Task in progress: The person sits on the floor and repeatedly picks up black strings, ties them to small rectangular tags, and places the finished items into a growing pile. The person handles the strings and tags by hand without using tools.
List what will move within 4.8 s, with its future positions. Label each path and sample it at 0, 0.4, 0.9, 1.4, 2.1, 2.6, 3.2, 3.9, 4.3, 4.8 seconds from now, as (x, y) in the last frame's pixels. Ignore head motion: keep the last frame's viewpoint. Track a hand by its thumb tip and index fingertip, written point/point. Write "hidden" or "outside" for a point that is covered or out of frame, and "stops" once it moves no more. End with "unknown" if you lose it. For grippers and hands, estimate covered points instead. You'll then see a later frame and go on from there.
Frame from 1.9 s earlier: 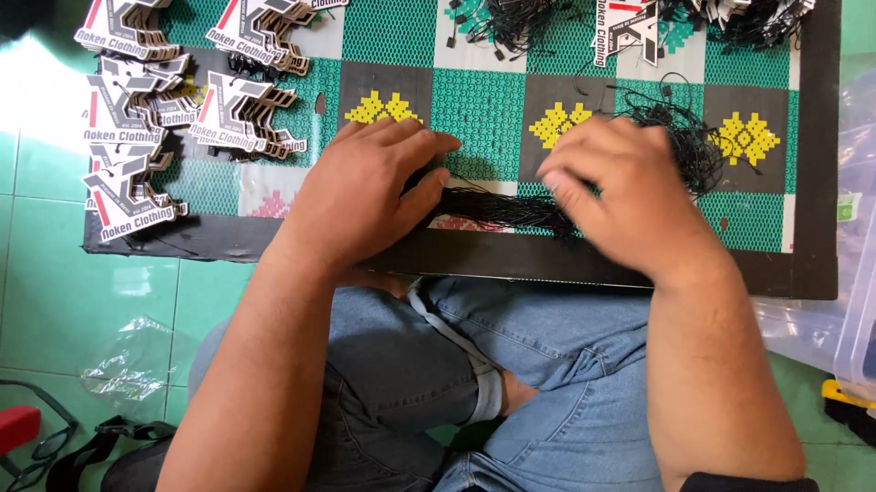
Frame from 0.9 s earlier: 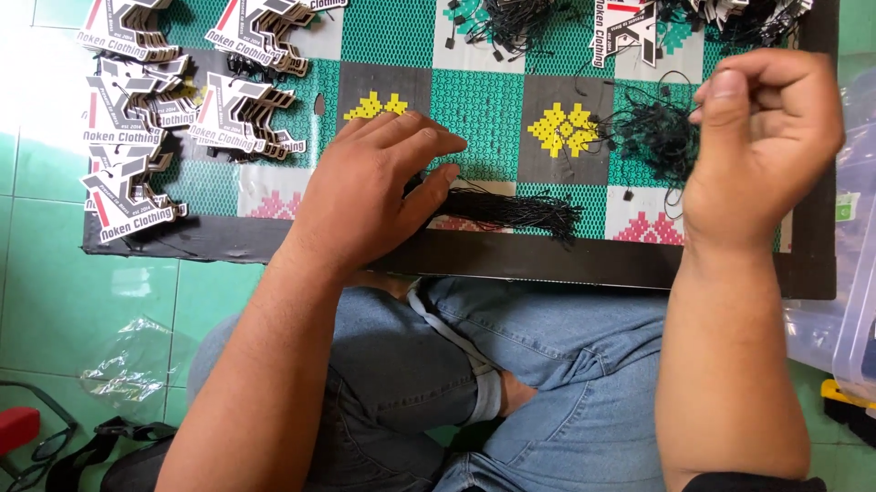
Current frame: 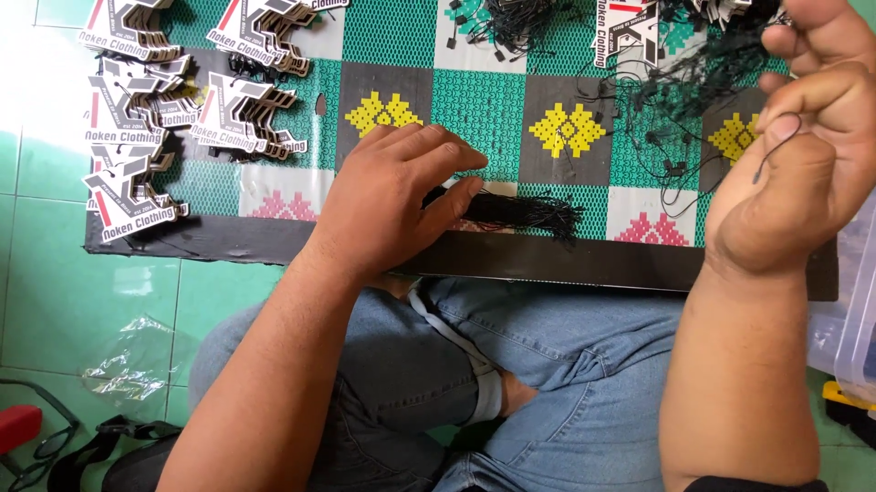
tangled clump of black strings: (691, 79) (714, 65) (730, 60) (660, 123) stops
single black tag string: (766, 153) (773, 157) (792, 184) (749, 179) (715, 175) (767, 90) (569, 204) (484, 197) hidden hidden
left hand: (477, 181)/(480, 165) (478, 182)/(478, 170) (478, 187)/(478, 180) (477, 189)/(475, 184) (477, 189)/(477, 181) (479, 191)/(482, 180) (557, 249)/(558, 227) (416, 188)/(409, 183) (417, 201)/(400, 176) (418, 178)/(408, 159)
right hand: (776, 130)/(766, 126) (771, 149)/(768, 155) (778, 159)/(772, 166) (763, 109)/(791, 68) (726, 162)/(723, 163) (801, 82)/(807, 75) (578, 203)/(597, 192) (550, 207)/(547, 207) (569, 193)/(566, 190) (689, 183)/(695, 175)

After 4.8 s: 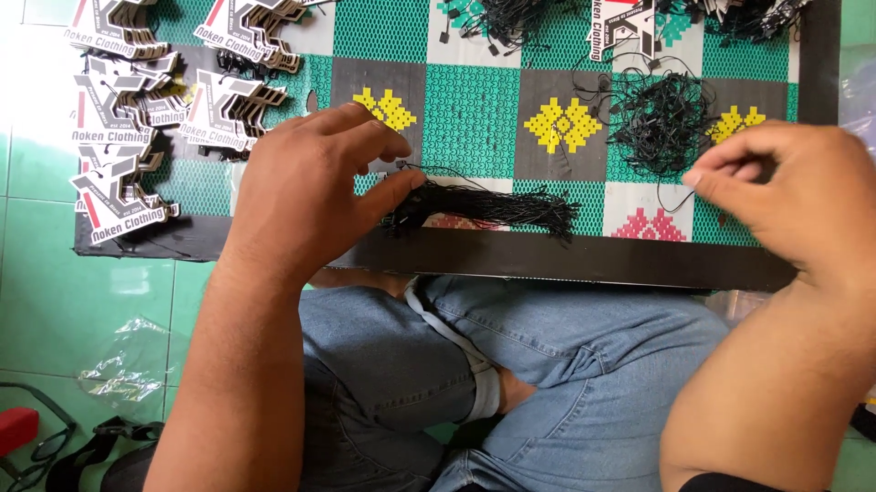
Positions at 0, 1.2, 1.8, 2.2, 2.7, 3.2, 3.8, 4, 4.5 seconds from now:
tangled clump of black strings: (658, 123) (658, 123) (657, 121) (643, 125) (623, 135) (634, 130) (632, 137) (636, 139) (653, 134)
single black tag string: hidden hidden (689, 149) (684, 121) (565, 165) (539, 173) (530, 163) (533, 161) (537, 157)
left hand: (415, 175)/(404, 155) (436, 182)/(420, 169) (444, 183)/(428, 176) (517, 219)/(503, 205) (541, 210)/(538, 165) (532, 178)/(531, 166) (477, 165)/(473, 158) (472, 163)/(468, 159) (462, 167)/(452, 165)
right hand: (689, 177)/(695, 169) (683, 176)/(682, 177) (699, 146)/(706, 141) (701, 111)/(713, 113) (567, 166)/(576, 155) (547, 176)/(548, 156) (591, 172)/(583, 168) (620, 167)/(603, 160) (637, 151)/(629, 146)

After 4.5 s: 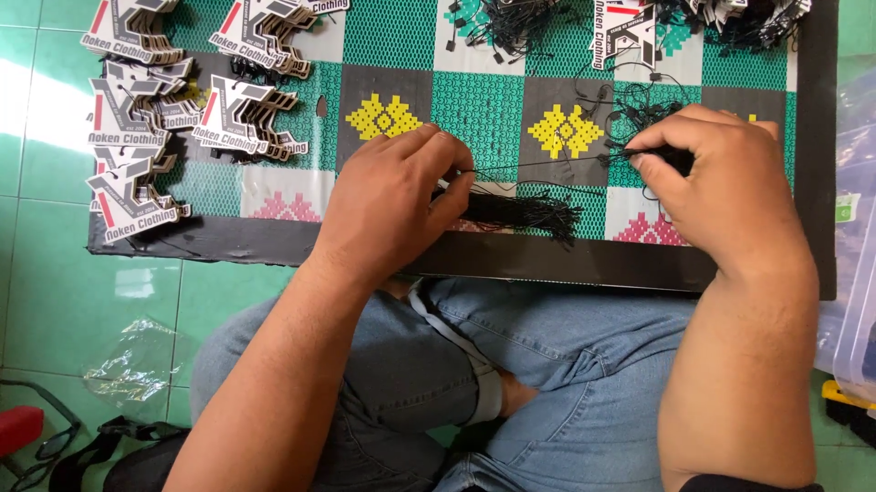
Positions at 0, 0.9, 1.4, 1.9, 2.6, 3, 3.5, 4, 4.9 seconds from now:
tangled clump of black strings: (654, 141) (661, 129) (661, 129) (661, 129) (661, 129) (650, 139) (628, 149) (627, 137) (620, 150)
single black tag string: (541, 163) (489, 183) (483, 196) hidden hidden hidden hidden hidden hidden
single black tag string: hidden hidden hidden hidden (572, 157) (583, 143) (557, 133) (551, 153) (540, 156)
left hand: (468, 171)/(458, 169) (438, 179)/(435, 175) (387, 190)/(388, 193) (380, 185)/(379, 189) (426, 192)/(419, 192) (448, 192)/(440, 187) (553, 208)/(550, 149) (546, 171)/(550, 160) (537, 166)/(532, 171)
right hand: (639, 158)/(630, 153) (544, 190)/(537, 183) (569, 198)/(573, 208) (633, 165)/(626, 154) (589, 148)/(595, 154) (616, 116)/(629, 111) (579, 142)/(591, 118) (548, 157)/(556, 140) (535, 164)/(537, 146)

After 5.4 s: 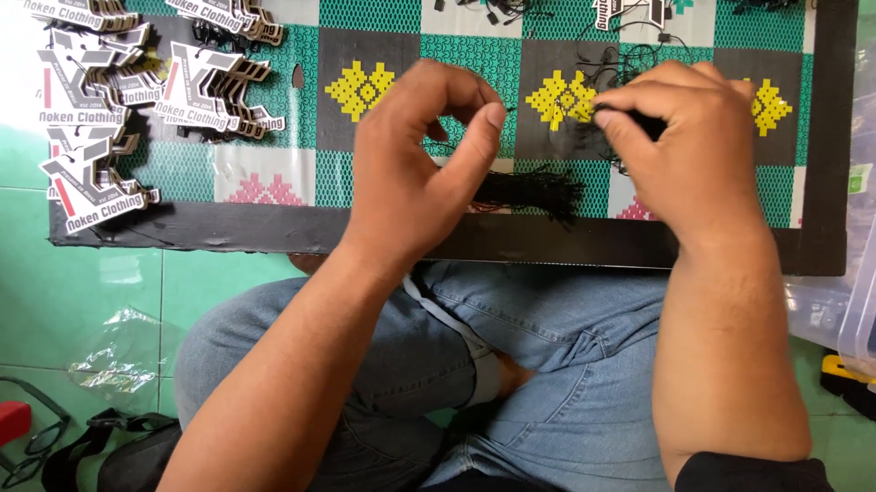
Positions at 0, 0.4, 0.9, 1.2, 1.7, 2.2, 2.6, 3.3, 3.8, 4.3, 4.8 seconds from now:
tangled clump of black strings: (635, 118) (638, 104) (638, 104) (638, 104) (638, 104) (638, 104) (638, 104) (656, 107) (648, 109) (629, 120) (635, 111)
single black tag string: (541, 111) (516, 139) (503, 156) (507, 183) (498, 154) (484, 172) hidden hidden hidden hidden hidden
single black tag string: hidden hidden hidden hidden hidden hidden hidden (722, 94) (711, 132) (668, 128) (781, 136)
left hand: (494, 112)/(485, 122) (486, 139)/(487, 134) (487, 155)/(483, 145) (508, 176)/(511, 162) (429, 153)/(428, 141) (402, 176)/(393, 161) (416, 163)/(405, 153) (458, 163)/(448, 163) (491, 165)/(479, 143) (586, 111)/(591, 92) (575, 109)/(564, 63)
right hand: (597, 111)/(594, 104) (558, 124)/(560, 64) (527, 161)/(526, 162) (496, 192)/(492, 125) (577, 156)/(576, 155) (567, 164)/(565, 160) (585, 118)/(592, 79) (735, 28)/outside (714, 65)/(664, 53) (653, 74)/(610, 77) (818, 67)/(755, 52)

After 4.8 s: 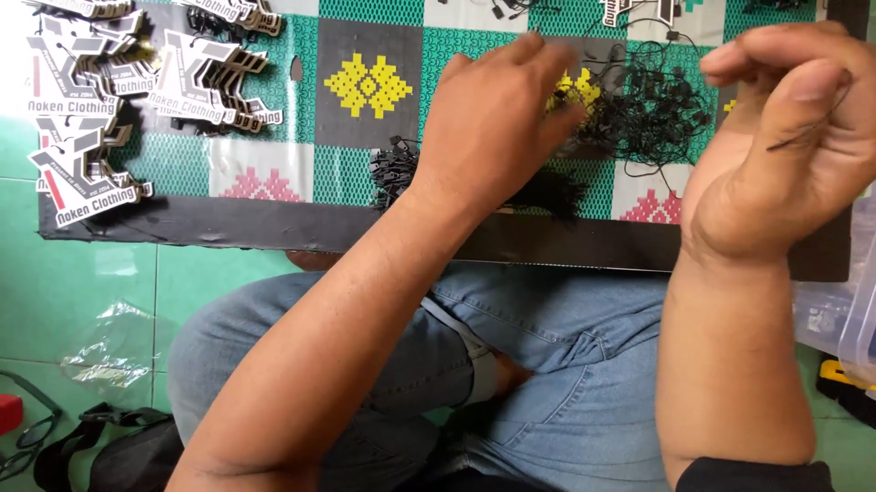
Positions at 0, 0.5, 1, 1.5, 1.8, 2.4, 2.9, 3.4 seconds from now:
single black tag string: (787, 141) (711, 173) (628, 101) (687, 77) (757, 83) (679, 99) (572, 153) (569, 160)
single black tag string: hidden hidden (490, 114) (476, 105) (461, 89) (416, 95) stops
left hand: (577, 109)/(566, 61) (581, 122)/(571, 120) (444, 120)/(443, 117) (423, 76)/(420, 81) (404, 60)/(404, 61) (399, 60)/(412, 21) (544, 178)/(544, 168) (573, 183)/(583, 135)
right hand: (828, 70)/(763, 54) (715, 105)/(656, 95) (641, 86)/(632, 92) (729, 62)/(701, 70) (859, 52)/(801, 54) (733, 84)/(710, 82) (590, 146)/(580, 129) (588, 161)/(583, 136)

